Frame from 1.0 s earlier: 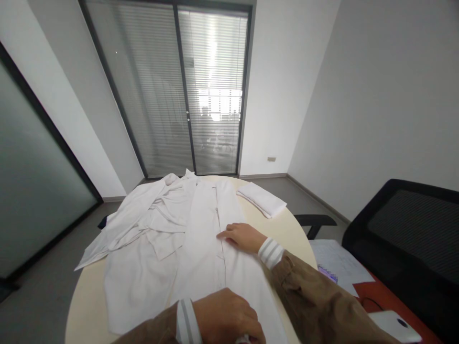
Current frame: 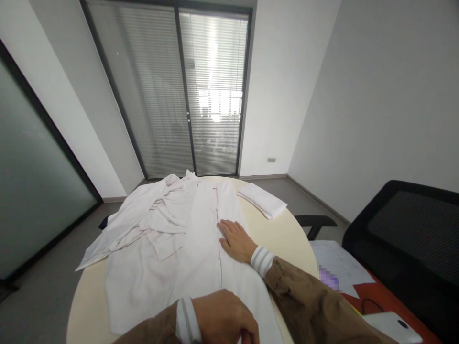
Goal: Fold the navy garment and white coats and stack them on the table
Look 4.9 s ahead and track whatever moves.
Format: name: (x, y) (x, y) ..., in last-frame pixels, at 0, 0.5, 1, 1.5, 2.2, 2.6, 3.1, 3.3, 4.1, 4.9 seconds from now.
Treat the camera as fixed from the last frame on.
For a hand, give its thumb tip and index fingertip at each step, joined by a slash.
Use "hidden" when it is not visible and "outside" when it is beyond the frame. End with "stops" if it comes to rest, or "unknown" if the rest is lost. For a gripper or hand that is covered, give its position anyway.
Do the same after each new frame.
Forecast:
white coat: (217, 256) (216, 257) (217, 255) (217, 254) (219, 253) (218, 250) (218, 249) (217, 249) (218, 251) (218, 239)
left hand: outside (257, 335)/(271, 329) outside/(279, 343) (208, 238)/(211, 226) (214, 233)/(216, 234) (214, 238)/(220, 232) (215, 222)/(216, 213) (213, 220)/(213, 209) (220, 224)/(221, 216) (200, 201)/(198, 191)
right hand: (221, 240)/(217, 227) (227, 236)/(219, 227) (230, 236)/(222, 227) (228, 239)/(220, 233) (222, 245)/(218, 245) (222, 247)/(218, 249) (223, 252)/(217, 235) (223, 256)/(213, 232) (225, 248)/(223, 231) (236, 211)/(237, 202)

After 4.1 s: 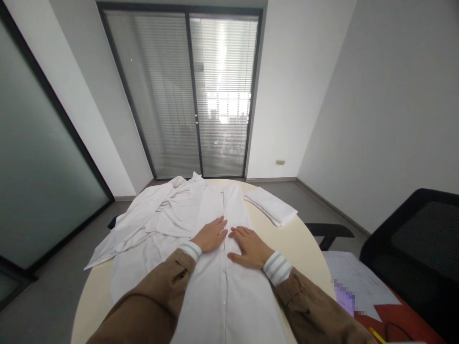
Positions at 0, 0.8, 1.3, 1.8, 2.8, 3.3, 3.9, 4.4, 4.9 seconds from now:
white coat: (224, 258) (224, 245) (223, 240) (222, 234) (226, 290) (232, 280) (234, 259) (233, 259) (234, 255)
left hand: (226, 229)/(227, 221) (206, 204)/(204, 194) (208, 198)/(208, 193) (204, 186)/(203, 179) (189, 265)/(187, 255) (206, 224)/(202, 226) (211, 224)/(207, 208) (208, 217)/(203, 205) (210, 220)/(202, 209)
right hand: (230, 256)/(229, 237) (243, 216)/(244, 207) (238, 203)/(238, 196) (241, 192)/(241, 185) (262, 262)/(250, 237) (253, 225)/(253, 223) (253, 227)/(250, 211) (251, 219)/(250, 207) (251, 224)/(248, 212)

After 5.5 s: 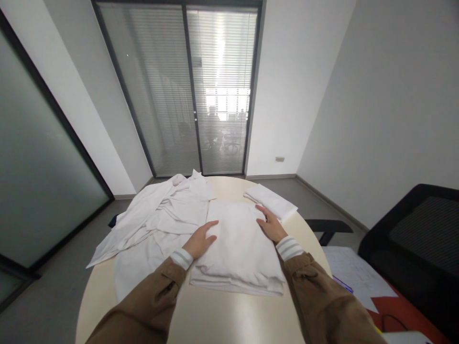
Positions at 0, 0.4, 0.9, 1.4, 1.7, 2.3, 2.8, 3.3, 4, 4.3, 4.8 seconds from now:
left hand: (216, 237)/(218, 222) (228, 270)/(233, 246) (221, 256)/(232, 249) (230, 254)/(233, 251) (235, 252)/(236, 250) (251, 269)/(249, 266) (244, 263)/(246, 264) (242, 267)/(244, 266) (243, 271)/(241, 271) (243, 269)/(249, 265) (241, 267)/(242, 269)
right hand: (257, 219)/(255, 206) (255, 221)/(257, 208) (256, 228)/(252, 222) (257, 250)/(252, 243) (255, 260)/(247, 247) (262, 257)/(255, 250) (261, 260)/(261, 256) (259, 268)/(255, 257) (256, 271)/(258, 270) (267, 231)/(262, 230) (260, 222)/(257, 214)

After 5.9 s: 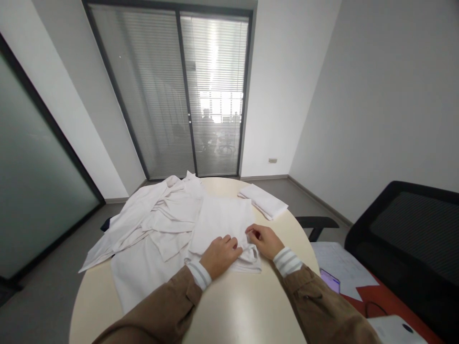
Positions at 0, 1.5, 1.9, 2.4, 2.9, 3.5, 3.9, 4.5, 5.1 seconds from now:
left hand: (237, 254)/(238, 254) (242, 253)/(241, 236) (237, 248)/(241, 247) (236, 251)/(233, 251) (232, 256)/(236, 253) (236, 259)/(245, 257) (244, 260)/(253, 252) (245, 251)/(244, 251) (245, 254)/(245, 253)
right hand: (250, 233)/(246, 234) (251, 243)/(245, 241) (255, 244)/(249, 240) (257, 252)/(251, 246) (246, 265)/(244, 253) (255, 219)/(254, 227) (249, 222)/(253, 219) (243, 237)/(242, 223) (243, 235)/(241, 228)

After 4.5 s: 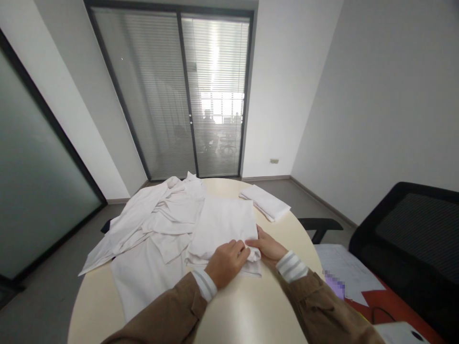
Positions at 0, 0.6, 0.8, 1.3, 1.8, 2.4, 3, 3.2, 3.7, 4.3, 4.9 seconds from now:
white coat: (224, 231) (224, 231) (224, 232) (224, 232) (226, 231) (226, 233) (225, 234) (225, 236) (228, 244) (227, 245) (228, 264)
left hand: (246, 254)/(246, 254) (247, 257)/(247, 256) (248, 259)/(251, 254) (250, 266)/(253, 263) (229, 250)/(230, 244) (211, 248)/(217, 237) (221, 265)/(218, 264) (223, 264)/(220, 266) (217, 264)/(222, 257) (206, 224)/(200, 215) (199, 220)/(202, 219)
right hand: (244, 240)/(243, 225) (245, 237)/(242, 230) (250, 226)/(250, 234) (251, 225)/(254, 216) (250, 220)/(251, 211) (240, 230)/(239, 217) (233, 272)/(225, 239) (234, 243)/(231, 230) (242, 227)/(243, 221) (250, 222)/(252, 208) (255, 225)/(250, 214)

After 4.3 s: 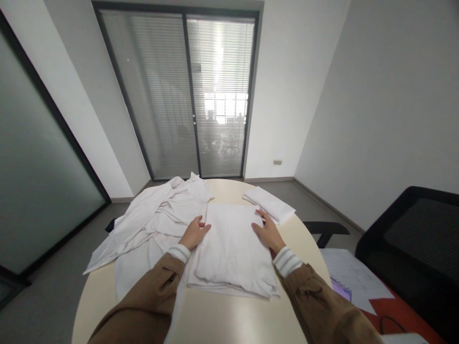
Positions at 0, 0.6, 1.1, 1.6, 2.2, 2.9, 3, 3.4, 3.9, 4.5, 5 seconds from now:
white coat: (231, 247) (232, 266) (234, 278) (233, 278) (233, 279) (235, 277) (238, 270) (231, 258) (234, 245) stops
left hand: (210, 225)/(203, 216) (203, 221)/(205, 220) (210, 224)/(207, 215) (205, 219)/(206, 217) (208, 219)/(206, 215) (209, 217)/(209, 212) (217, 228)/(215, 220) (212, 221)/(208, 213) (214, 231)/(212, 219) stops
right hand: (254, 224)/(256, 210) (259, 228)/(254, 216) (262, 222)/(253, 223) (258, 224)/(251, 222) unknown

